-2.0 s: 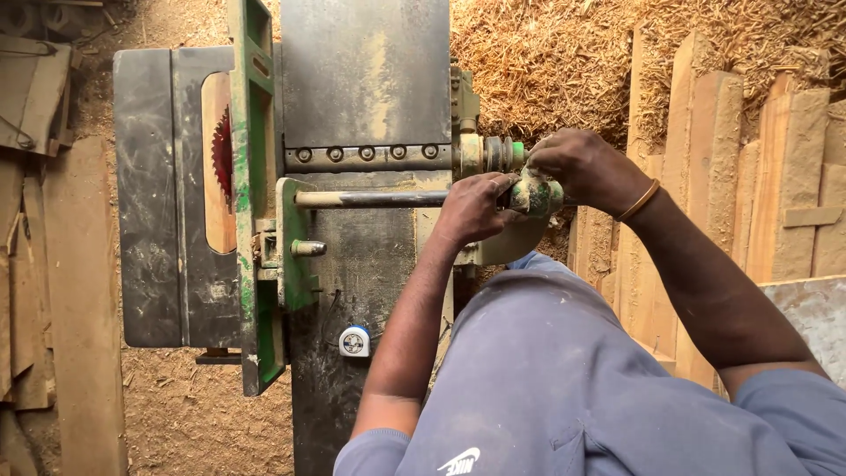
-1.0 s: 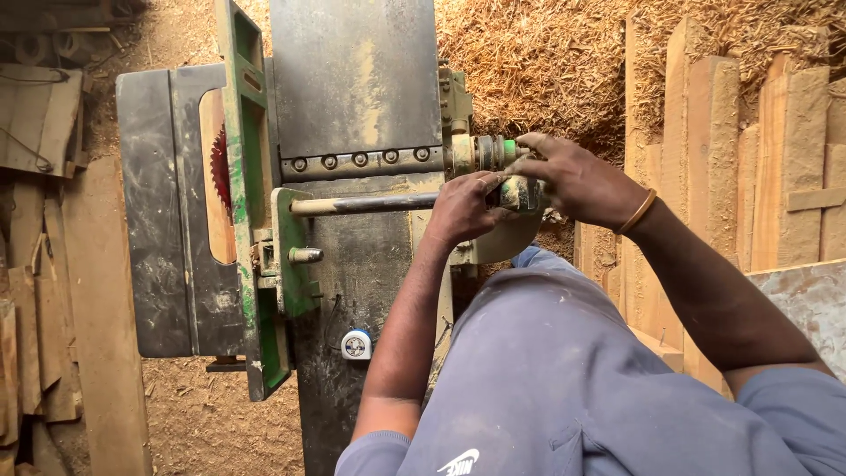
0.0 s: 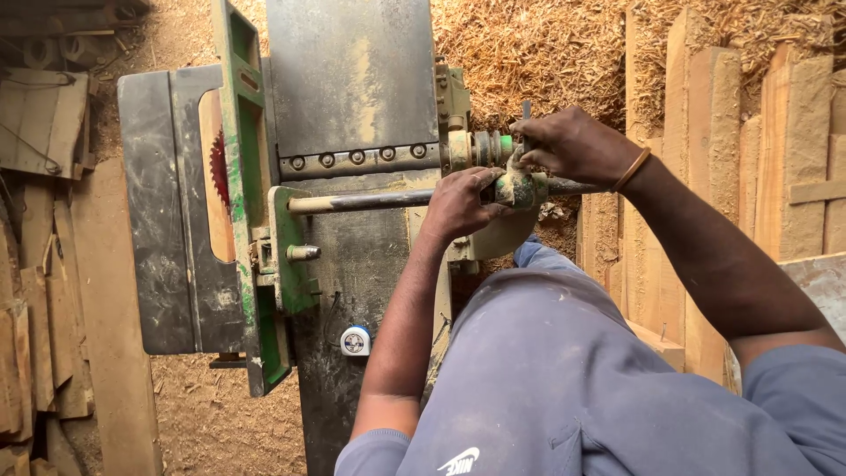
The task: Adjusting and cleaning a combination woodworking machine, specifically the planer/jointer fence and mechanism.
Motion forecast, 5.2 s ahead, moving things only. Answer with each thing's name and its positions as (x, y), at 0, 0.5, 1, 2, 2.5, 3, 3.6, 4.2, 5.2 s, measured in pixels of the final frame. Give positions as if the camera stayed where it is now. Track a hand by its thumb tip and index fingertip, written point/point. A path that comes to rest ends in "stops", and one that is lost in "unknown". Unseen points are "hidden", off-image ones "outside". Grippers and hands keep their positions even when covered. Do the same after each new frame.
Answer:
locking bolt with black lever handle: (526, 124) (526, 152) (527, 152) (528, 150) hidden hidden (519, 164) hidden (522, 168)
left hand: (511, 214)/(503, 174) (510, 212)/(501, 173) (506, 210)/(498, 176) (502, 211)/(500, 173) (489, 224)/(487, 168) (532, 207)/(484, 176) (529, 210)/(484, 189) (524, 216)/(479, 169) (437, 255)/(406, 237)
right hand: (525, 160)/(518, 137) (527, 169)/(529, 139) (502, 165)/(482, 156) (520, 131)/(508, 115) (496, 149)/(469, 140) (518, 193)/(500, 166) (533, 175)/(516, 149) (517, 191)/(522, 185) (487, 158)/(462, 147)

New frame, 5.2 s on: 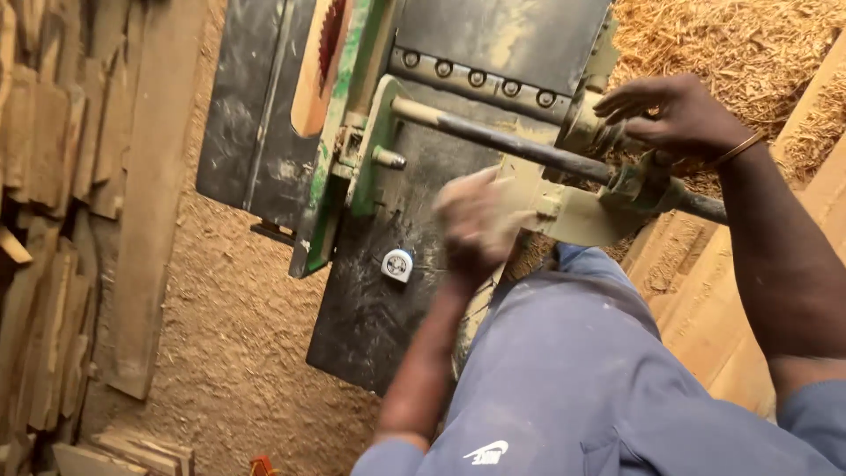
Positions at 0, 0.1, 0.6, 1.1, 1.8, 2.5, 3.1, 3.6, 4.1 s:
locking bolt with black lever handle: (658, 159) (658, 159) (658, 159) (658, 159) (674, 157) (691, 155) (659, 148) (674, 149) (685, 156)
left hand: (527, 213)/(505, 181) (445, 223)/(427, 209) (261, 298)/(259, 288) (271, 285)/(280, 269) (281, 259)/(284, 250) (457, 305)/(457, 294) (622, 441)/(619, 441) unknown
right hand: (623, 128)/(600, 105) (620, 122)/(599, 100) (654, 97)/(674, 37) (652, 86)/(656, 66) (646, 87)/(661, 117) (710, 181)/(706, 170) (639, 178)/(655, 176) (647, 178)/(662, 171) (678, 180)/(675, 180)

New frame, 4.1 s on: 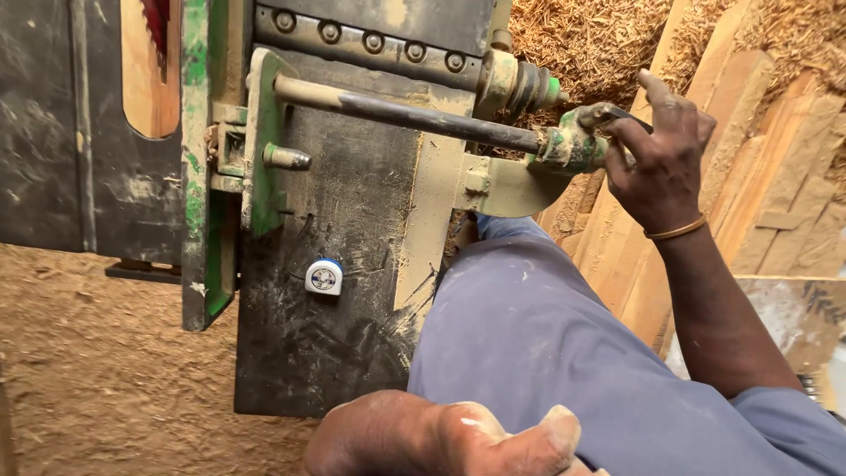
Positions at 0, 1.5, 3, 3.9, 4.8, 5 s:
green metal clamp cap: (571, 145) (571, 145) (571, 145) (566, 168) (592, 157) (540, 160)
locking bolt with black lever handle: (623, 118) (564, 109) hidden (609, 139) (689, 198) (640, 207)
right hand: (617, 143)/(616, 144) (555, 125)/(572, 120) (566, 120)/(573, 113) (620, 159)/(607, 125) (685, 212)/(680, 171) (631, 219)/(610, 190)

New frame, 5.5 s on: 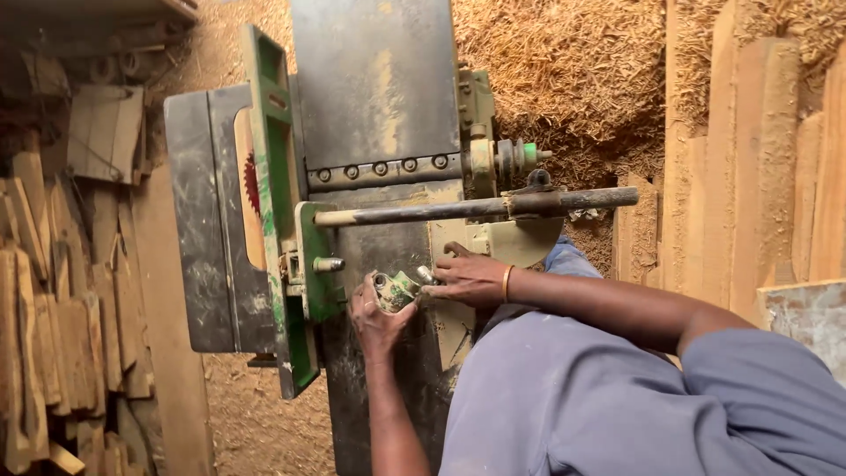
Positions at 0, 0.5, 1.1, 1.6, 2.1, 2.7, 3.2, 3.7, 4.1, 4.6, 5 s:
curled brown sandpaper shim: (534, 204) (534, 204) (545, 197) (525, 200) (524, 219) (523, 233) (521, 239) (535, 243) (524, 232) (524, 239) (520, 242)
left hand: (412, 304)/(369, 274) (486, 256)/(469, 225) (499, 216)/(523, 189) (499, 207)/(501, 204) (504, 225)/(505, 223) (506, 240)/(503, 243) (502, 241)/(504, 237) (519, 250)/(512, 242) (515, 251)/(508, 249) (514, 244)/(509, 236) (513, 246)/(509, 235)
right hand: (450, 289)/(425, 290) (588, 208)/(582, 180) (578, 219)/(576, 179) (580, 220)/(570, 181) (553, 214)/(558, 208) (548, 225)/(556, 225) (560, 225)/(553, 212) (555, 247)/(544, 233) (531, 254)/(536, 196) (540, 250)/(534, 196) (537, 246)/(542, 239)

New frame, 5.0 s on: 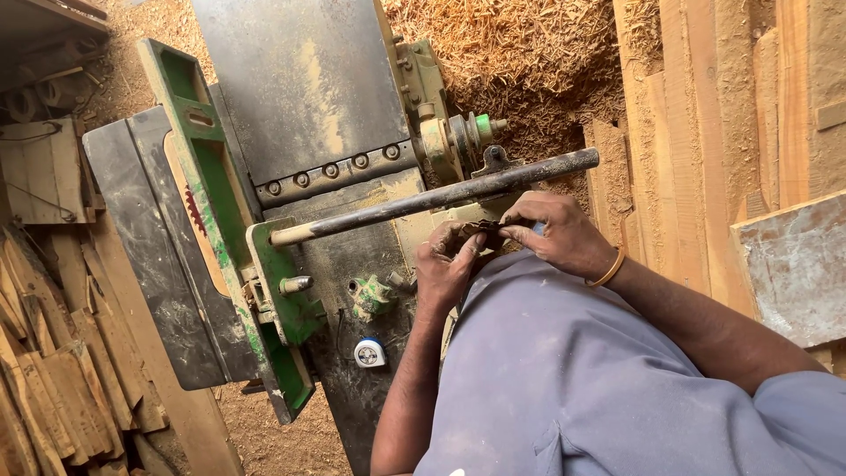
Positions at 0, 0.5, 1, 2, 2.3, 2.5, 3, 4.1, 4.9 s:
curled brown sandpaper shim: (485, 234) (486, 241) (488, 247) (495, 214) (491, 216) (489, 220) (485, 223) (490, 217) (487, 232)
left hand: (480, 237)/(474, 225) (471, 240)/(470, 235) (478, 247)/(477, 240) (489, 232)/(481, 221) (474, 227)/(478, 224) (468, 230)/(472, 231) (466, 226)/(468, 229) (472, 222)/(475, 225) (474, 235)/(475, 235)
right hand: (503, 233)/(508, 224) (504, 236)/(505, 220) (501, 244)/(495, 219) (514, 209)/(516, 201) (507, 216)/(514, 207) (524, 196)/(527, 185) (564, 152)/(565, 147) (577, 149)/(573, 151) (512, 221)/(507, 199)

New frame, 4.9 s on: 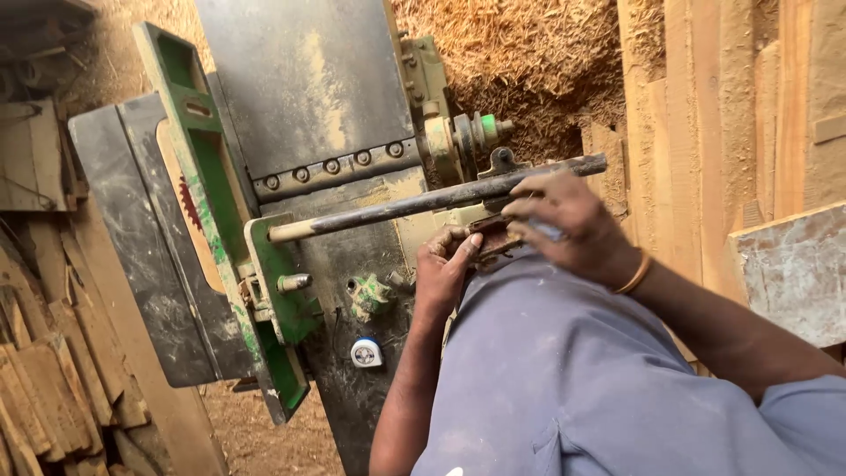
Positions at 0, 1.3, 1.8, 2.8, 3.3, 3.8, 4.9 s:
curled brown sandpaper shim: (492, 234) (496, 237) (492, 214) (478, 217) (484, 211) (488, 209) (497, 202)
left hand: (477, 236)/(478, 237) (472, 246)/(479, 227) (448, 233)/(456, 225) (456, 221)/(458, 215) (462, 214)/(465, 215) (464, 205)/(465, 205) (468, 205)/(452, 184)
right hand: (519, 224)/(515, 202) (522, 229)/(522, 221) (534, 207)/(536, 205) (569, 164)/(575, 144) (582, 163)/(580, 153) stops

